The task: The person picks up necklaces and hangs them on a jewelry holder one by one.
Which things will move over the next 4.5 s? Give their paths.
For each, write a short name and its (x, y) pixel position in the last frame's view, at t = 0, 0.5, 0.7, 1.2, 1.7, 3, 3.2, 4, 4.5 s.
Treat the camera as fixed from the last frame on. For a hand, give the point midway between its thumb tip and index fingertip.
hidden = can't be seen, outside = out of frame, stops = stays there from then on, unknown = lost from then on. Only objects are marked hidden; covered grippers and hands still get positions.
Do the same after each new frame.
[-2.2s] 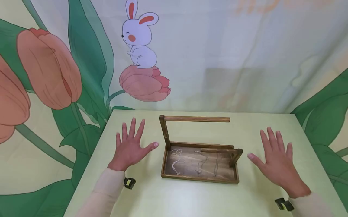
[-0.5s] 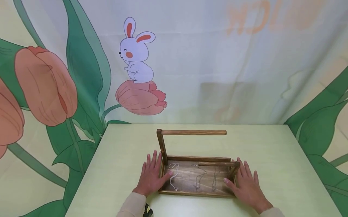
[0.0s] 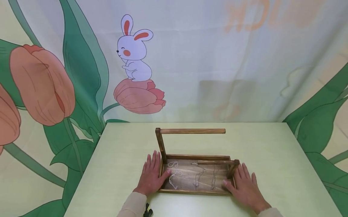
thin gold chain necklace: (213, 180) (213, 180) (213, 180) (213, 180) (213, 180) (213, 177) (213, 177) (210, 172) (209, 168)
right hand: (220, 165) (221, 168) (222, 170) (218, 173) (207, 167) (205, 167) (205, 165) (203, 163) (203, 155)

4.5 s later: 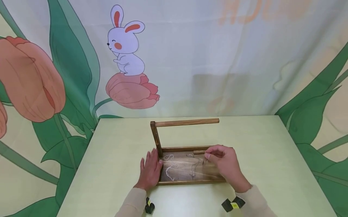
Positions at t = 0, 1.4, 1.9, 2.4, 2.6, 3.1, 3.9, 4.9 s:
thin gold chain necklace: (203, 162) (185, 150) (184, 141) (186, 132) (188, 132) (189, 147) (191, 147) (196, 143)
right hand: (198, 149) (186, 136) (181, 131) (182, 126) (182, 123) (184, 129) (182, 127) (188, 126)

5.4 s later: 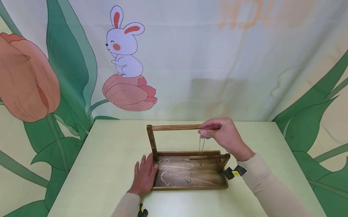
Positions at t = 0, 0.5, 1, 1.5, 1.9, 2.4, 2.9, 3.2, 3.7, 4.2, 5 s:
thin gold chain necklace: (202, 146) (209, 140) (218, 139) (214, 136) (213, 137) (209, 138) (206, 137) (203, 137) (200, 138) (195, 139) (188, 139)
right hand: (193, 128) (203, 123) (209, 119) (208, 117) (207, 118) (204, 119) (200, 119) (198, 119) (194, 120) (190, 121) (183, 123)

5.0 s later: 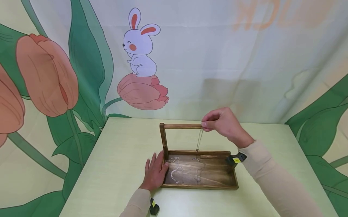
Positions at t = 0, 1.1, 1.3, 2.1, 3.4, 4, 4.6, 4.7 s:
thin gold chain necklace: (200, 138) (188, 138) (184, 138) (177, 139) stops
right hand: (195, 122) (182, 123) (179, 123) (170, 123) (179, 132) (190, 150) (194, 164) (194, 165)

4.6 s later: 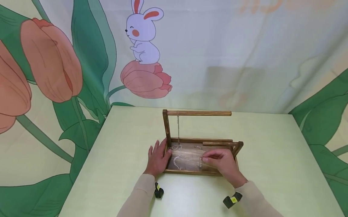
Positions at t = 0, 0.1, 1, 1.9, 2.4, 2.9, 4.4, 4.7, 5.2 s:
thin silver chain necklace: (200, 158) (200, 158) (200, 158) (200, 158) (201, 158) (200, 158) (194, 149) (195, 144) (195, 136)
right hand: (196, 152) (196, 153) (193, 147) (193, 159) (195, 156) (193, 155) (184, 136) (185, 128) (184, 123)

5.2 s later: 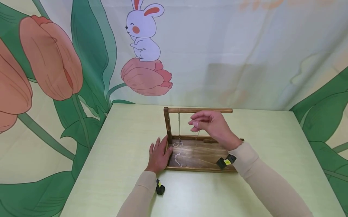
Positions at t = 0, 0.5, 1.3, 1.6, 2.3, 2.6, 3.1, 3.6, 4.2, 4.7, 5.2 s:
thin silver chain necklace: (196, 134) (195, 134) (204, 128) (211, 128) (219, 126) (222, 126) (224, 125) (226, 124) (231, 123) (225, 124) (224, 124)
right hand: (185, 120) (188, 119) (199, 115) (203, 113) (213, 110) (216, 109) (219, 108) (223, 108) (225, 106) (222, 106) (220, 107)

